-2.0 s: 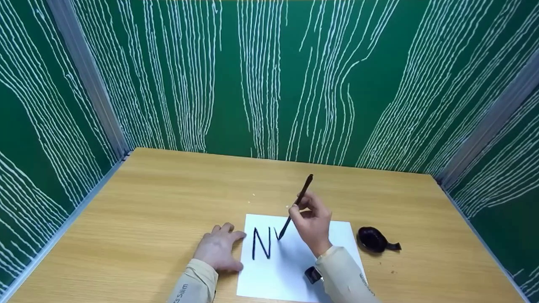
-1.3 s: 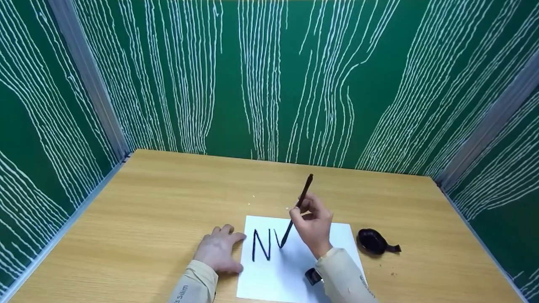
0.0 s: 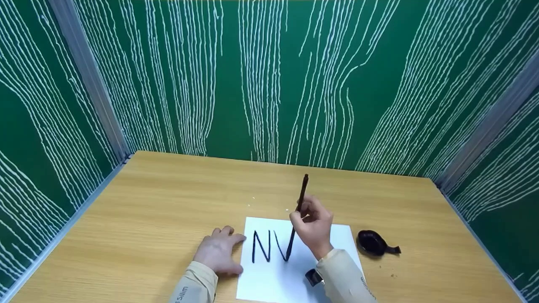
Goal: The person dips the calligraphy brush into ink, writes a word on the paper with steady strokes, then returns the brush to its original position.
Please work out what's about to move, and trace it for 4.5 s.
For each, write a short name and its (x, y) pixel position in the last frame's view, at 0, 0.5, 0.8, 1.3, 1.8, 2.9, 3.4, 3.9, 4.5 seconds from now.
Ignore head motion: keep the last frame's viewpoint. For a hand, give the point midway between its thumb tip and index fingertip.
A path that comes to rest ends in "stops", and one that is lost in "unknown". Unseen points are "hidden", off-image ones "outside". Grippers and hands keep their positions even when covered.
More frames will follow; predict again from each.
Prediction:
dark calligraphy brush: (297, 216) (297, 218) (298, 217) (299, 216) (300, 213) (307, 209) (308, 206) stops
right hand: (307, 207) (307, 207) (308, 207) (308, 206) (311, 204) (317, 199) (319, 197) stops

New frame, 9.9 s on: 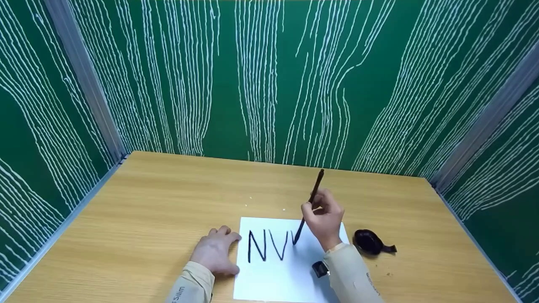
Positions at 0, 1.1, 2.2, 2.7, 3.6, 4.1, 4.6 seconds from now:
dark calligraphy brush: (309, 206) (308, 210) (307, 214) (310, 211) (321, 201) stops
right hand: (319, 197) (319, 199) (317, 201) (322, 199) (334, 192) stops

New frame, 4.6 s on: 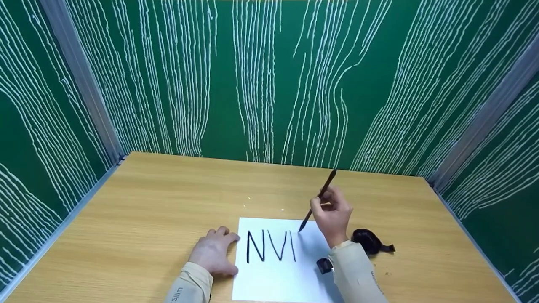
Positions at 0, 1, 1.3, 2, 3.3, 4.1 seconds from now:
dark calligraphy brush: (318, 201) (316, 202) (316, 203) (315, 205) (314, 210) (311, 215)
right hand: (329, 192) (328, 192) (327, 193) (327, 194) (324, 196) (321, 199)

